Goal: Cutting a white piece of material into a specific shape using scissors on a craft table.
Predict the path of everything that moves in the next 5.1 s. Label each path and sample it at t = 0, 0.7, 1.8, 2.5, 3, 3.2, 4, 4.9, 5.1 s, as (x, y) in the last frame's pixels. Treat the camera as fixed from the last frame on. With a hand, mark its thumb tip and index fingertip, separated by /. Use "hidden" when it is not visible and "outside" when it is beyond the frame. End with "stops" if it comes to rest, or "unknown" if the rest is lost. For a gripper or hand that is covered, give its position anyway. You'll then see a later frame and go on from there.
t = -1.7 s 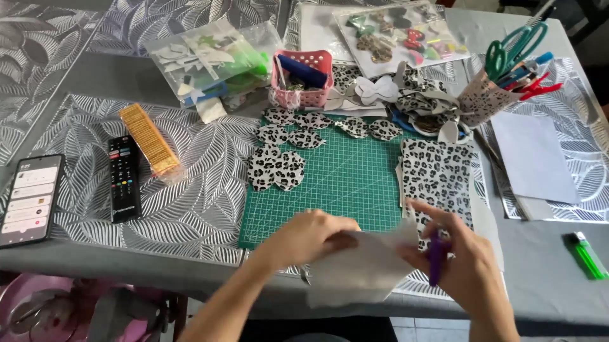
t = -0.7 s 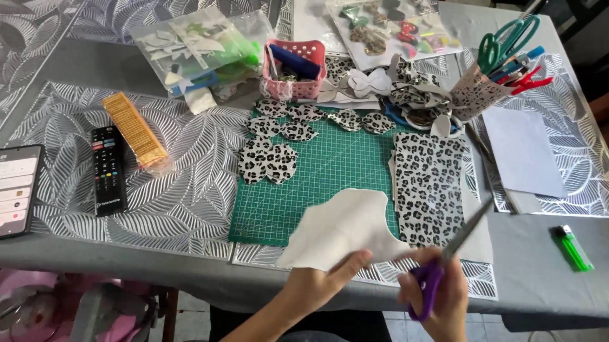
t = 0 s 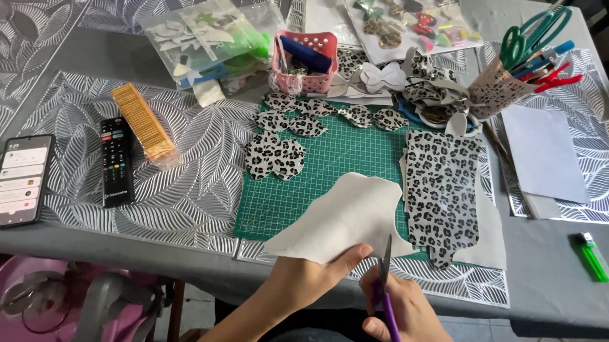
white-backed fabric piece: (341, 220) (338, 224) (343, 225) (335, 229) (337, 238) (336, 240) (334, 238) (339, 229) (341, 230)
left hand: (364, 253)/(341, 196) (362, 259)/(333, 200) (365, 253)/(348, 220) (369, 261)/(364, 288) (376, 276)/(371, 246) (375, 279)/(369, 247) (367, 284)/(369, 268) (373, 264)/(353, 229) (377, 267)/(358, 234)
right hand: (365, 322)/(367, 301) (359, 322)/(363, 303) (358, 326)/(365, 313) (358, 327)/(351, 309) (358, 324)/(365, 273) (360, 325)/(368, 266) (362, 326)/(362, 319) (368, 331)/(371, 321) (370, 333)/(360, 307)

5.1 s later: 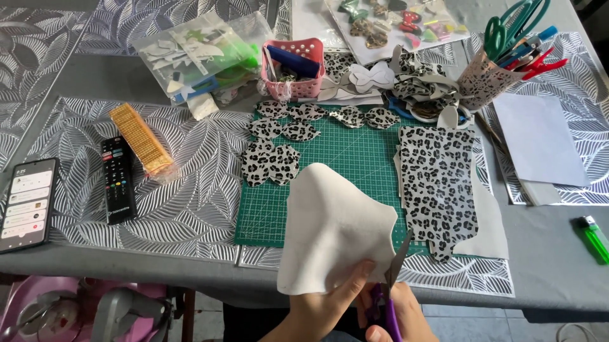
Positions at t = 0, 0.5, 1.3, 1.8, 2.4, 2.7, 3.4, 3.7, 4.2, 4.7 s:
left hand: (370, 265)/(350, 234) (367, 265)/(350, 241) (361, 269)/(339, 233) (350, 272)/(315, 205) (361, 269)/(337, 223) (357, 267)/(328, 208) (350, 261)/(318, 199) (357, 270)/(324, 203) (353, 268)/(324, 200) (349, 268)/(326, 204)
right hand: (368, 332)/(360, 307) (370, 329)/(378, 320) (376, 335)/(376, 321) (370, 331)/(385, 325) (373, 337)/(376, 322) (370, 332)/(378, 324) (366, 328)/(383, 326) (373, 334)/(371, 322) (375, 331)/(388, 322) (372, 332)/(391, 322)

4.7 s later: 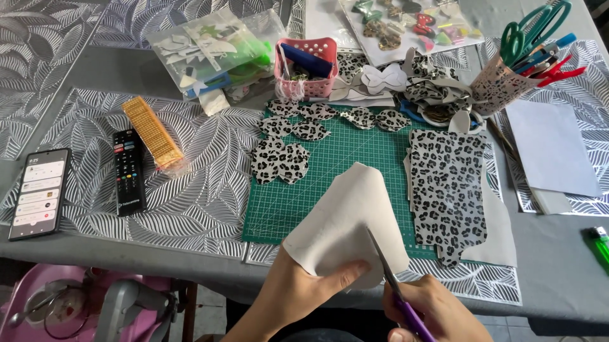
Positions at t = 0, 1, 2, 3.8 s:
white-backed fabric piece: (348, 226) (351, 228) (358, 236) (368, 262)
left hand: (363, 269)/(340, 204) (369, 262)/(351, 226) (371, 266)/(354, 231) (364, 240)/(364, 193)
right hand: (384, 334)/(401, 325) (366, 313)/(368, 275) (366, 312)/(370, 297) unknown

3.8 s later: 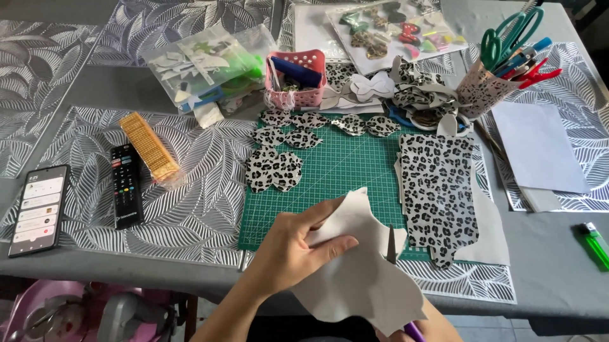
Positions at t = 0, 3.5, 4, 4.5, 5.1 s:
white-backed fabric piece: (357, 268) (341, 285) (336, 288) (328, 290) (324, 291)
left hand: (352, 247)/(351, 201) (352, 273)/(372, 205) (350, 276)/(368, 207) (356, 266)/(336, 269) (355, 265)/(321, 265)

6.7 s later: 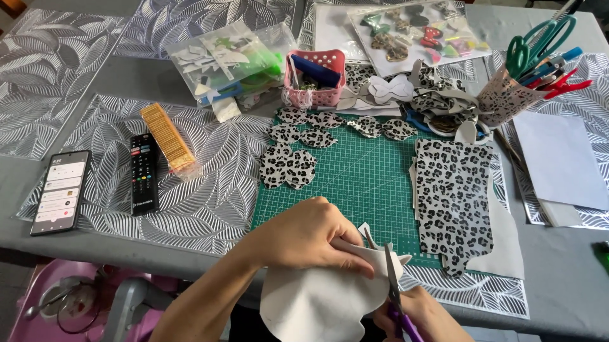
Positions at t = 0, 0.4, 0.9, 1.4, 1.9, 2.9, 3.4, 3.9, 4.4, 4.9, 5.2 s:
white-backed fabric piece: (325, 294) (322, 297) (320, 297) (323, 299) (347, 302) (348, 300) (378, 268) (364, 248) (386, 226) (346, 198) (337, 196)
purple-handled scissors: (394, 294) (393, 296) (393, 296) (393, 294) (398, 285) (398, 278) (403, 270) (413, 260) (399, 267) (404, 278) (393, 292)
left hand: (370, 274)/(366, 272) (369, 280)/(358, 276) (369, 282)/(361, 279) (371, 286)/(359, 281) (384, 270)/(391, 265) (385, 267)/(390, 263) (335, 292)/(331, 319) (338, 263)/(346, 248) (364, 253)/(396, 224) (391, 226)/(368, 194) (379, 226)/(353, 196)
right hand: (374, 310)/(392, 323) (373, 335)/(403, 337) (377, 335)/(405, 337) (380, 335)/(410, 338) (376, 322)/(385, 330) (378, 324)/(393, 341) (383, 305)/(381, 292) (374, 290)/(367, 294) (368, 297)/(372, 290) (387, 316)/(382, 308) (380, 331)/(375, 320)

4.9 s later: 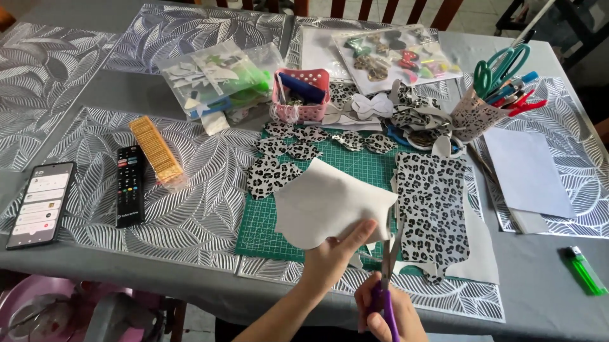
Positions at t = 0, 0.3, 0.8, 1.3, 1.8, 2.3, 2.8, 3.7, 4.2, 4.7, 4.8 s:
white-backed fabric piece: (331, 203) (322, 202) (329, 206) (331, 212) (332, 212) (357, 194) (364, 202) (368, 205) (345, 210) (342, 214) (342, 214)
purple-handled scissors: (385, 279) (376, 293) (388, 276) (390, 276) (392, 277) (387, 287) (379, 293) stops
left hand: (372, 228)/(352, 199) (361, 229)/(338, 202) (373, 242)/(350, 210) (376, 248)/(350, 211) (377, 250)/(355, 218) (367, 248)/(350, 245) (361, 255)/(342, 249) (366, 259)/(350, 251) (366, 263)/(350, 213) (364, 269)/(350, 226) (364, 268)/(351, 231)
right hand: (369, 314)/(366, 309) (364, 329)/(360, 322) (370, 312)/(367, 302) (370, 311)/(370, 304) (369, 311)/(373, 311) (367, 327)/(376, 319) (367, 335)/(369, 319) (365, 334)/(379, 325) (364, 330)/(366, 321) stops

